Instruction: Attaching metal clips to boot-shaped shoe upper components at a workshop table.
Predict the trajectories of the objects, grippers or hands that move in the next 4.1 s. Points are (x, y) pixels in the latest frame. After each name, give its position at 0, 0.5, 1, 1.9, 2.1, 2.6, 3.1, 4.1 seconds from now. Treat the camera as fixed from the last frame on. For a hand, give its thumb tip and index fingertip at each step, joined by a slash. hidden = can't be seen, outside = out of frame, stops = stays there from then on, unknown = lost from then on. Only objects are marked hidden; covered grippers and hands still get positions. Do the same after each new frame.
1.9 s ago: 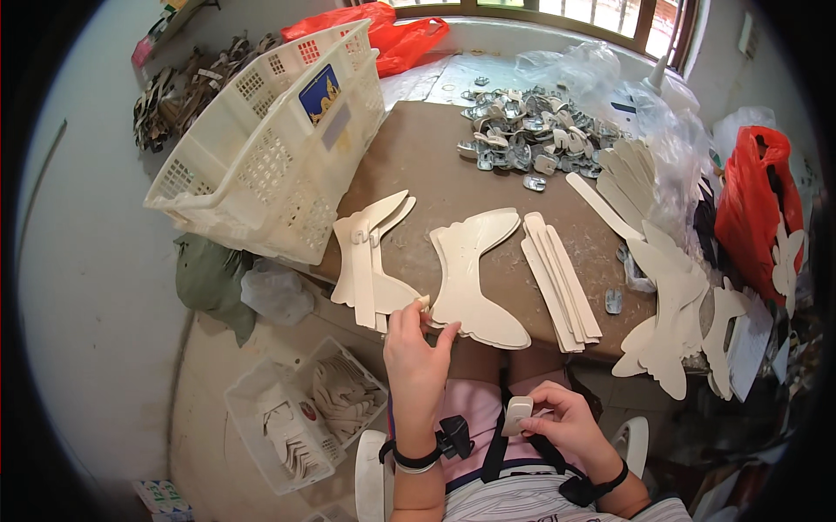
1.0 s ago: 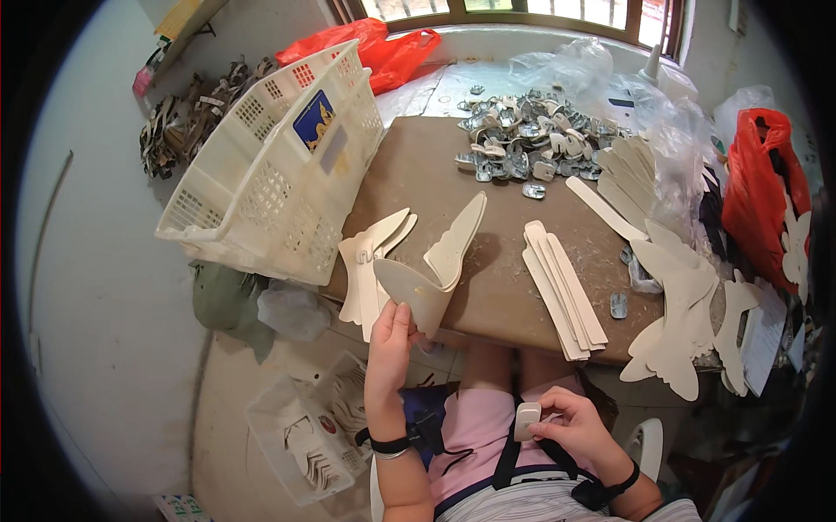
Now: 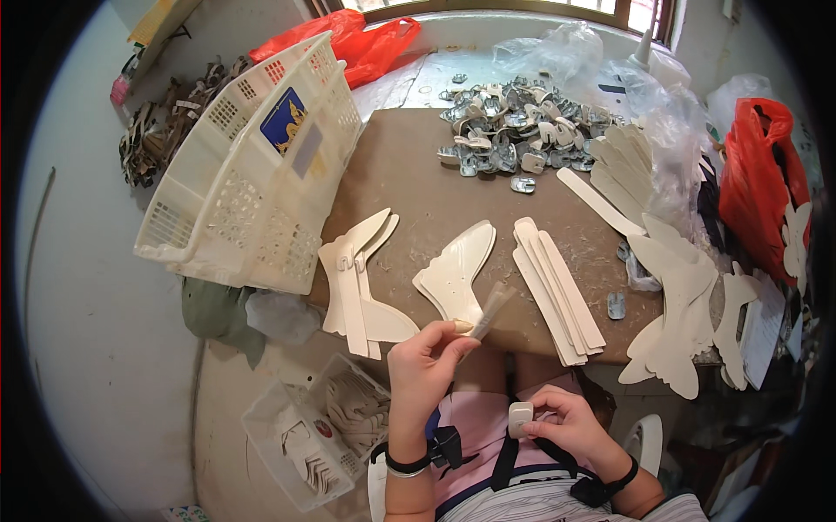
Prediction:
cream strap with metal clip: (520, 419) (526, 408) (523, 395) (507, 380) (523, 396) (657, 415) (752, 409) (796, 347)
cream boot-shaped shoe upper: (457, 294) (460, 305) (461, 306) (316, 314) (371, 334) (633, 371) (678, 308) (653, 320)
left hand: (470, 340)/(464, 332) (492, 365)/(479, 332) (490, 363)/(481, 344) (304, 359)/(294, 333) (388, 419)/(385, 406) (573, 429)/(588, 404) (673, 336)/(678, 344) (643, 336)/(652, 341)
right hand: (525, 428)/(522, 414) (531, 418)/(527, 402) (531, 413)/(525, 404) (516, 389)/(514, 378) (529, 399)/(520, 391) (612, 437)/(591, 433) (770, 371)/(756, 378) unknown

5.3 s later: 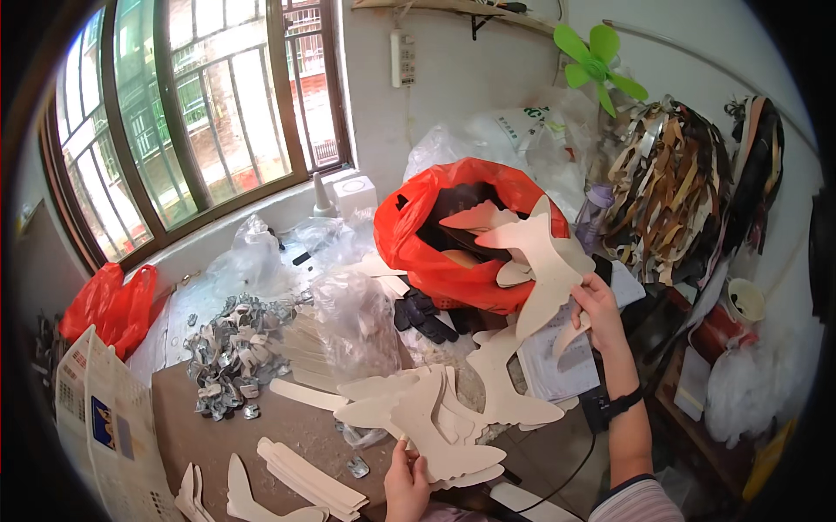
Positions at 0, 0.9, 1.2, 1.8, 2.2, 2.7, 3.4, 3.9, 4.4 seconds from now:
cream strap with metal clip: (571, 333) (577, 422) (559, 423) (553, 366) (548, 337) (541, 322) (583, 381) (561, 425) (544, 460)
cream boot-shaped shoe upper: (546, 265) (520, 363) (509, 358) (495, 451) (427, 438) (418, 443) (419, 428) (425, 428) hidden
cream boot-shaped shoe upper: hidden (539, 243) (539, 243) (539, 243) (539, 243) (537, 245) (525, 280) (496, 334) (449, 424)
left hand: (421, 459)/(406, 439) (418, 466)/(402, 448) (421, 471)/(405, 449) (447, 498)/(432, 465) (420, 490)/(399, 467) (426, 480)/(407, 463) (426, 473)/(402, 449) (437, 479)/(405, 449) (420, 475)/(389, 446)
right hand: (574, 288)/(575, 290) (592, 361)/(587, 355) (574, 361)/(570, 358) (532, 416)/(521, 416) (554, 284)/(547, 291) (534, 257)/(547, 262) (614, 303)/(613, 279) (587, 345)/(586, 316) (549, 401)/(544, 372)

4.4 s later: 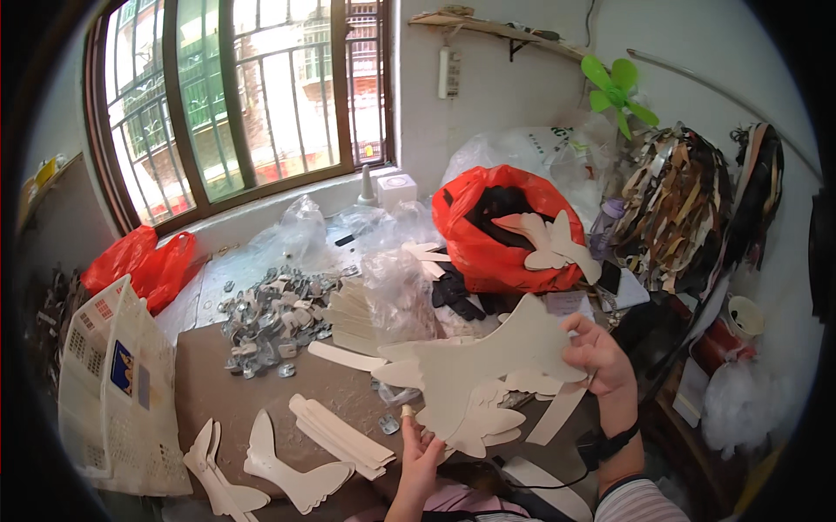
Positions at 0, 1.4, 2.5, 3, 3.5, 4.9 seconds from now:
cream strap with metal clip: (562, 407) hidden (526, 441) (461, 493) (379, 483) outside
cream boot-shaped shoe upper: (490, 359) (506, 392) (462, 412) (373, 491) outside (419, 517)
left hand: (444, 437)/(415, 411) (516, 397)/(513, 386) (386, 475)/(415, 458) (361, 520)/(360, 497) outside/(332, 520) (312, 510)/(291, 481)
right hand: (566, 353)/(562, 329) (507, 398)/(498, 385) (503, 401)/(494, 391) (446, 461)/(436, 450) (383, 481)/(373, 453) outside

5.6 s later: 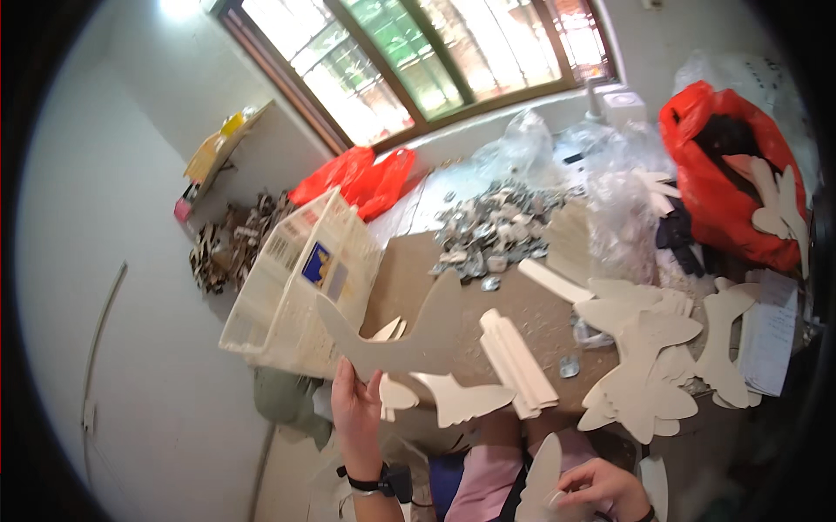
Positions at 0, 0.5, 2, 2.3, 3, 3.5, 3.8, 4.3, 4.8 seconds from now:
cream strap with metal clip: (556, 500) hidden (587, 512) (586, 515) (573, 508) (589, 498) (572, 491) (456, 412) (478, 441)
cream boot-shaped shoe upper: (542, 489) hidden (566, 504) (565, 506) (557, 499) (579, 495) (561, 479) (442, 394) (466, 422)
cream boot-shaped shoe upper: (395, 350) (649, 337) (636, 349) (535, 335) (630, 347) (636, 325) (449, 363) (442, 385) (442, 385)
left hand: (341, 367)/(349, 352) (645, 401)/(643, 385) (633, 376)/(614, 334) (528, 346)/(490, 309) (614, 347)/(615, 320) (620, 355)/(613, 342) (445, 386)/(449, 378) (416, 419)/(424, 406) (446, 434)/(460, 423)
right hand: (562, 505)/(553, 495) (548, 482)/(541, 478) (594, 515)/(581, 515) (594, 517)/(580, 516) (579, 511)/(566, 506) (597, 502)/(584, 492) (580, 493)/(572, 482) (454, 404)/(454, 397) (481, 450)/(481, 438)

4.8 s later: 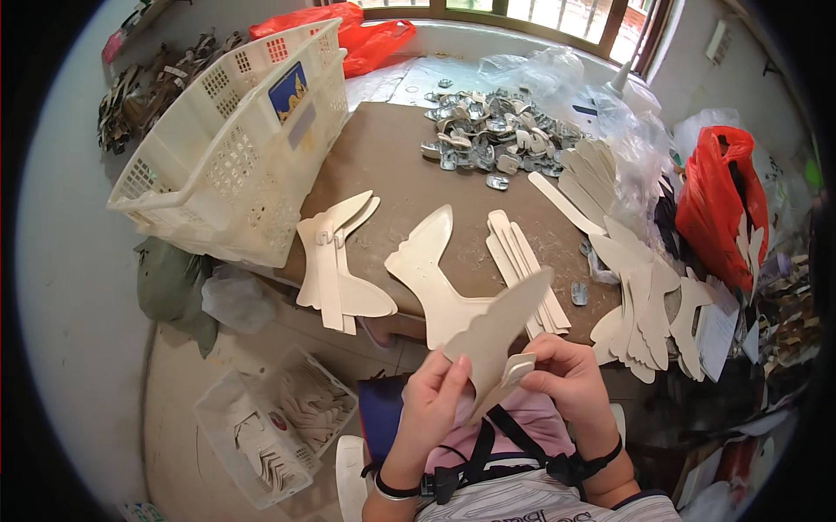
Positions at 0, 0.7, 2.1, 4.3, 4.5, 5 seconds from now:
cream strap with metal clip: (517, 372) (542, 386) (495, 426) hidden hidden hidden
cream boot-shaped shoe upper: (494, 346) (536, 363) (489, 417) (525, 444) (516, 449) (512, 451)
left hand: (462, 361)/(472, 346) (510, 399)/(509, 395) (498, 429)/(496, 410) (524, 457)/(514, 444) (519, 472)/(508, 465) (494, 473)/(503, 469)
right hand: (522, 383)/(521, 368) (541, 390)/(541, 374) (518, 428)/(527, 415) (542, 453)/(545, 458) (541, 468)/(542, 469) (535, 471)/(540, 480)

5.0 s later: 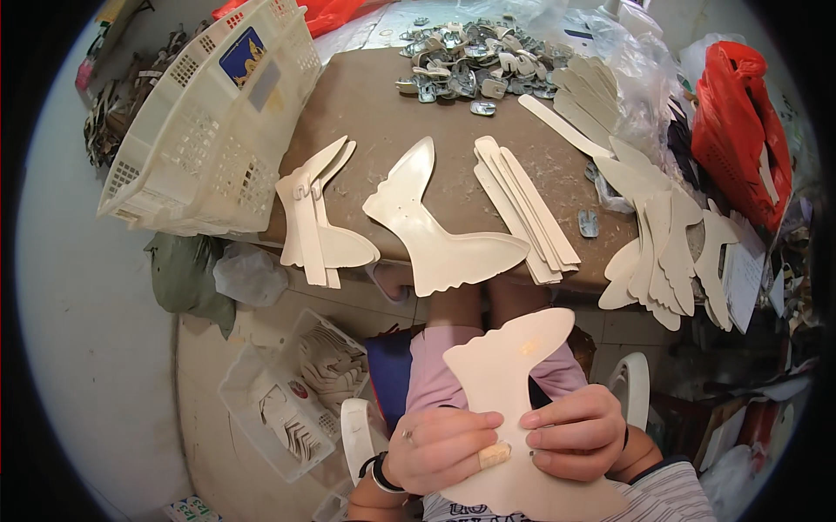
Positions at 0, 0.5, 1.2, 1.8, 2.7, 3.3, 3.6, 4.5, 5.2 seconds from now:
cream boot-shaped shoe upper: (512, 415) (513, 410) (300, 217) stops
small metal clip: (483, 108) (483, 108) (483, 108) (487, 88) (612, 276) (587, 318) (578, 320) (512, 373) (471, 388)
long cream strap: (520, 205) (520, 205) (520, 205) (518, 203) (575, 284) (559, 320) (557, 308) (473, 352) (514, 348)
left hand: (490, 443)/(495, 441) (494, 446)/(492, 433) (305, 207)/(261, 189) (508, 194)/(494, 176) (555, 263)/(558, 249) (552, 310)/(552, 302) (549, 321)/(551, 310) (487, 384)/(488, 366) (434, 384)/(461, 372)
right hand: (535, 442)/(538, 456) (517, 438)/(521, 430) (550, 145)/(545, 136) (503, 106)/(500, 101) (602, 291)/(608, 265) (583, 324)/(582, 306) (575, 324)/(579, 305) (501, 380)/(506, 365) (490, 394)/(493, 389)

